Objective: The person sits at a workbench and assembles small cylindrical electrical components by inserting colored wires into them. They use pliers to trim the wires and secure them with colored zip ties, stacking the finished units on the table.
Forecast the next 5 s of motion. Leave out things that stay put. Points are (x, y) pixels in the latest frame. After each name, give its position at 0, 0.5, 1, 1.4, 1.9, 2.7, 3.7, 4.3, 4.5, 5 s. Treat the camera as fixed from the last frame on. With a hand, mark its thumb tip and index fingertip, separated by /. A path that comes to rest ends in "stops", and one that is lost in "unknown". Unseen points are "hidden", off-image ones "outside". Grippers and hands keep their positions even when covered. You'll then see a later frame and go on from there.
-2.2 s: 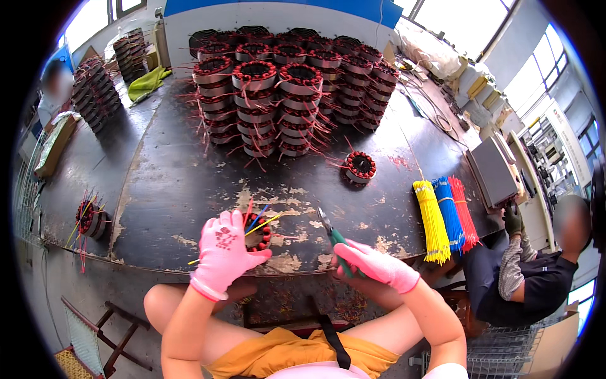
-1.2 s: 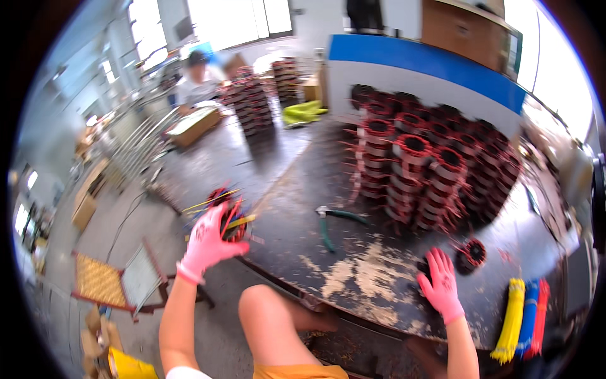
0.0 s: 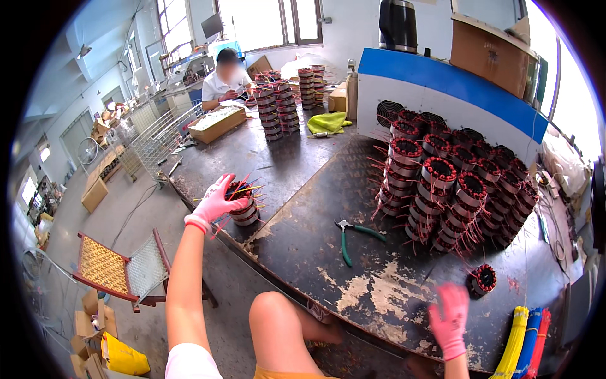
red-wound motor stator: (482, 280) (482, 277) (409, 311) (377, 317) (375, 316) (373, 316) (369, 316) (372, 314) (379, 314) (418, 334)
left hand: (245, 205)/(232, 175) (246, 209)/(235, 181) (376, 341)/(393, 322) (373, 333)/(386, 309) (369, 334)/(383, 311) (365, 333)/(378, 310) (365, 334)/(374, 310) (365, 327)/(379, 304) (367, 326)/(384, 309) (402, 351)/(420, 329)
right hand: (432, 309)/(440, 289) (474, 294)/(486, 276) (397, 327)/(404, 318) (407, 327)/(412, 305) (450, 270)/(464, 254) (483, 288)/(494, 269) (466, 320)/(484, 304) (482, 295)/(500, 280) (482, 310)/(491, 303) outside

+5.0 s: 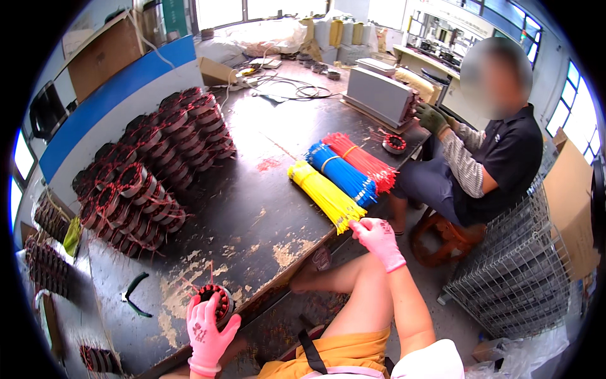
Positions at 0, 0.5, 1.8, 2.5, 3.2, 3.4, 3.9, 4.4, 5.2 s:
red-wound motor stator: (214, 304) (201, 311) (201, 311) (201, 311) (201, 311) hidden hidden hidden hidden
yellow wire: hidden (298, 246) (201, 307) (199, 312) (199, 323) stops
left hand: (237, 318)/(217, 296) (219, 332)/(197, 312) (213, 292)/(211, 276) (220, 295)/(218, 287) (225, 297)/(224, 292) (232, 298)/(227, 292) (236, 300)/(231, 294) stops
right hand: (351, 223)/(354, 233) (305, 282)/(304, 289) (215, 288)/(222, 295) (240, 289)/(235, 285) (235, 287)/(233, 285) (235, 286)/(233, 284) (235, 287)/(236, 285) (240, 294)/(231, 282) (237, 287)/(238, 278)

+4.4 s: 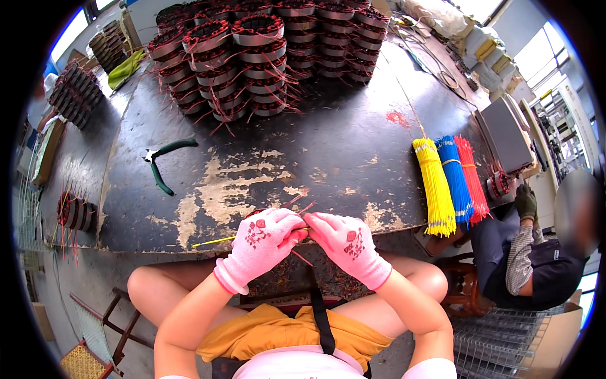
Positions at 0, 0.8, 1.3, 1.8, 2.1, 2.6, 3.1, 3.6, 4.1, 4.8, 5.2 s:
right hand: (307, 231)/(308, 213) (315, 224)/(321, 214) (312, 233)/(315, 229) (311, 233)/(307, 239) (326, 259)/(343, 257) (300, 229)/(302, 241) (304, 236)/(300, 236) (304, 226)/(293, 239) (299, 230)/(306, 230) (313, 221)/(299, 233) (305, 213)/(296, 235)

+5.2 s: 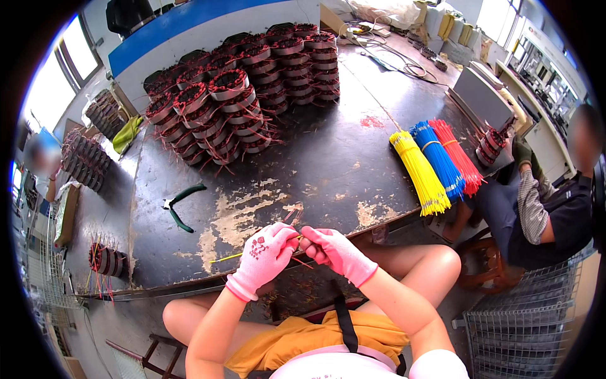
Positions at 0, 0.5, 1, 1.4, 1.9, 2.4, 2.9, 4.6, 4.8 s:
red-wound motor stator: (276, 254) (272, 250) (263, 249) (269, 248) hidden hidden hidden hidden hidden
left hand: (293, 243)/(293, 237) (281, 240)/(279, 224) (266, 235)/(268, 221) (272, 236)/(275, 221) (299, 246)/(311, 237) (285, 225)/(284, 208) (292, 234)/(289, 227) (298, 238)/(297, 232) (299, 239)/(297, 232)
right hand: (305, 224)/(302, 244) (295, 232)/(301, 233) (401, 185)/(402, 189) (458, 193)/(451, 204) (323, 261)/(330, 259) (292, 228)/(291, 226) (308, 232)/(306, 224) (312, 237)/(310, 229) (305, 229)/(305, 229)

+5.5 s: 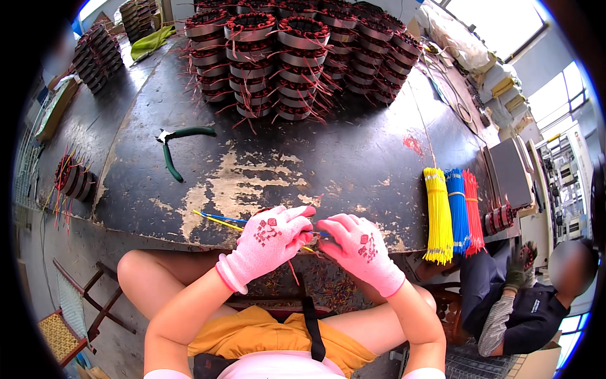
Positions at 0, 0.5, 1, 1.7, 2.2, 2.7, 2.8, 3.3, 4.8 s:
left hand: (305, 237)/(305, 230) (302, 238)/(302, 231) (304, 237)/(306, 230) (303, 237)/(303, 230) (303, 235)/(305, 225) (289, 217)/(298, 200) (278, 216)/(289, 200) (271, 211)/(279, 199) (277, 218)/(285, 207)
right hand: (321, 240)/(324, 230) (341, 249)/(355, 255) (320, 236)/(315, 243) (323, 236)/(329, 225) (315, 233)/(320, 232) (321, 228)/(324, 228) (374, 222)/(373, 218) (471, 245)/(464, 251) (342, 215)/(346, 219)

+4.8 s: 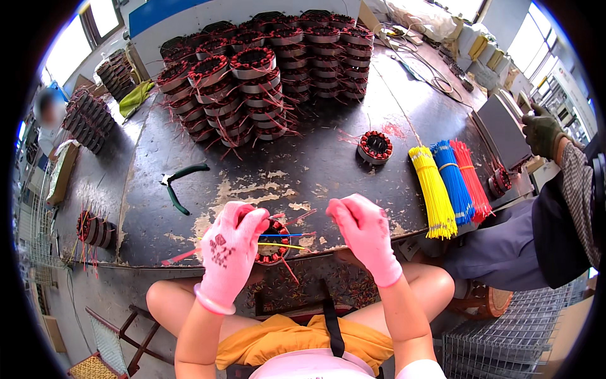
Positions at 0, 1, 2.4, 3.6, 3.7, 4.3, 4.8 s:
red wire: (241, 236) (236, 241) (252, 247) stops
left hand: (267, 228)/(270, 217) (289, 236)/(289, 226) (304, 240)/(301, 234) (304, 243)/(302, 239) (305, 243)/(302, 238) (304, 242)/(303, 237) (303, 244)/(299, 240)
right hand: (326, 213)/(332, 216) (306, 228)/(302, 221) (314, 235)/(313, 225) (314, 239)/(318, 236) (316, 238)/(316, 227) (317, 243)/(317, 238) (327, 250)/(333, 237)

